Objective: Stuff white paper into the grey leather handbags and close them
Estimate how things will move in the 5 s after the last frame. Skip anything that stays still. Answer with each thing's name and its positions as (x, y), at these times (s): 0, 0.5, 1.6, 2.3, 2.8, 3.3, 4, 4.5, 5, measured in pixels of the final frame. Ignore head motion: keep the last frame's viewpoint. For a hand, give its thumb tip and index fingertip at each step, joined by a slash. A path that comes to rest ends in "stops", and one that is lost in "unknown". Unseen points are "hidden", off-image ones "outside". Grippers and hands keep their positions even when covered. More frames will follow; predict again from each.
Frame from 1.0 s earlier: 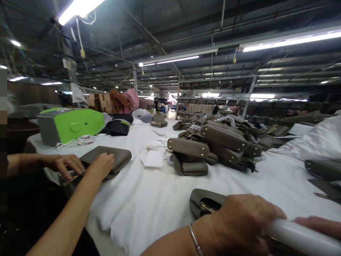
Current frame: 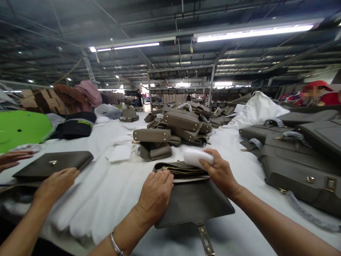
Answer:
grey leather handbag: (189, 192) (189, 185) (181, 182) (186, 175) (182, 178) (182, 173) (187, 175) (182, 172) (185, 178)
folded white paper: (198, 157) (210, 155) (181, 160) (184, 150) (182, 155) (181, 160) (181, 153) (179, 153) (176, 159)
left hand: (171, 185)/(175, 177) (172, 176)/(173, 169) (176, 173)/(172, 158) (173, 169)/(171, 164) (177, 171)/(170, 156) (180, 167)/(172, 160) (176, 166)/(171, 150) (167, 158)/(162, 146) (166, 156)/(165, 151)
right hand: (203, 159)/(204, 153) (215, 158)/(217, 150) (194, 162)/(183, 158) (190, 150)/(186, 145) unknown

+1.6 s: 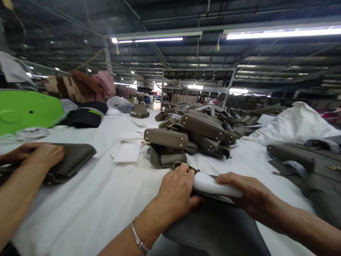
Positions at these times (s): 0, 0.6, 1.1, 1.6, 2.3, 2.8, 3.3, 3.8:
grey leather handbag: (210, 217) (218, 209) (212, 212) (210, 201) (217, 205) (215, 203) (214, 209) (214, 199)
folded white paper: (215, 186) (215, 169) (212, 175) (208, 181) (211, 171) (206, 170) (203, 178) (197, 172)
left hand: (201, 199)/(195, 176) (197, 192)/(194, 184) (203, 197)/(194, 172) (209, 193)/(194, 177) (200, 187)/(194, 163) (190, 176)/(185, 157) (189, 171)/(184, 162) (186, 171)/(185, 164)
right hand: (234, 192)/(218, 184) (226, 170)/(218, 162) unknown

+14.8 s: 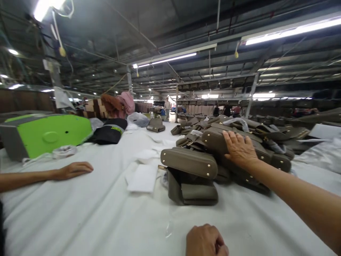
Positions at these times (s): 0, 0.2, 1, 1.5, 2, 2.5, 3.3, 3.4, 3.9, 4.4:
grey leather handbag: (232, 144) (233, 151) hidden outside hidden hidden hidden hidden hidden hidden
left hand: (224, 254)/(225, 249) (227, 254)/(226, 247) (194, 199)/(206, 212) outside/(216, 205) (216, 250)/(194, 182) (217, 231)/(213, 217) outside/(256, 219) outside/(246, 218) outside/(248, 218) outside/(202, 203)
right hand: (228, 153)/(227, 133) (225, 143)/(232, 125) unknown

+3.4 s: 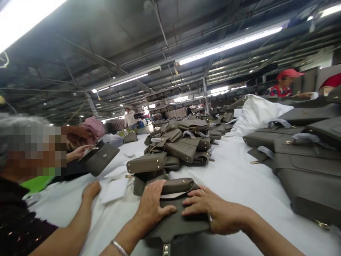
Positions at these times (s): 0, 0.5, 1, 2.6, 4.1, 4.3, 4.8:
grey leather handbag: (176, 210) (179, 211) (169, 210) (178, 209) (173, 212) (173, 214) (175, 214)
left hand: (175, 206)/(166, 181) (175, 208)/(164, 180) (153, 208)/(145, 185) (192, 185)/(188, 190) (146, 188)/(146, 189) (145, 182)/(143, 184) (169, 205)/(170, 200)
right hand: (206, 230)/(183, 212) (190, 223)/(190, 174) (191, 211)/(186, 181) (190, 200)/(191, 184) (187, 202)/(191, 195) (188, 202)/(192, 196) (190, 206)/(190, 190)

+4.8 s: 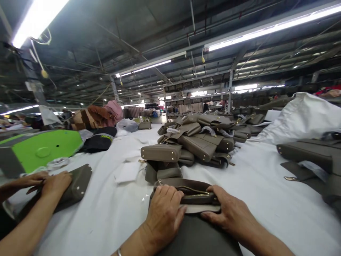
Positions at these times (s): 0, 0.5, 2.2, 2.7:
grey leather handbag: (192, 217) (188, 204) (161, 197) (136, 190)
left hand: (184, 204)/(185, 198) (182, 208)/(181, 211) (171, 216)/(163, 213) (107, 176)/(104, 183)
right hand: (207, 211)/(208, 193) (201, 195)/(204, 204) (149, 166)/(156, 171) (134, 180)/(135, 175)

